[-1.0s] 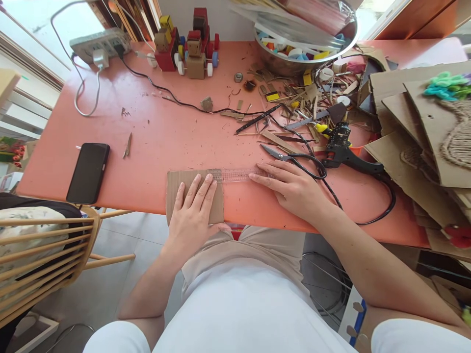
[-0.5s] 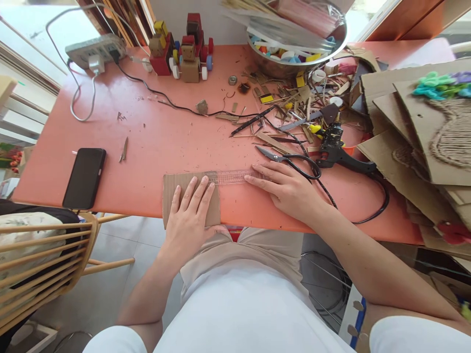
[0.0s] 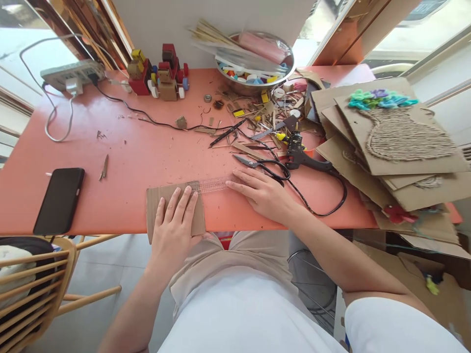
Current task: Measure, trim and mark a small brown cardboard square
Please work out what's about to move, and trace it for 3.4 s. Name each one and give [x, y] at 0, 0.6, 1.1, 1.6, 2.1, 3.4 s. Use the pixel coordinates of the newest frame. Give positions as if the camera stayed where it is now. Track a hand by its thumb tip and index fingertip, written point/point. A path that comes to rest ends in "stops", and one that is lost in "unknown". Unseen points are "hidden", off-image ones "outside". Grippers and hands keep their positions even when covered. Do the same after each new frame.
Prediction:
clear plastic ruler: [227, 182] [230, 183] [230, 183] [230, 183] [230, 183] [215, 196]
black pen: [228, 132] [226, 133] [216, 137] [193, 156] [197, 153] [229, 198]
small brown cardboard square: [175, 211] [175, 211] [175, 211] [175, 211] [175, 211] [186, 207]
left hand: [202, 223]/[196, 190] [200, 219]/[196, 189] [202, 223]/[198, 192] [204, 224]/[199, 193] [205, 226]/[199, 192] [187, 195]/[180, 172]
right hand: [243, 186]/[222, 184] [241, 129]/[233, 132] [205, 156]/[205, 154] [184, 172]/[188, 170] [184, 165]/[186, 165] [197, 201]/[218, 199]

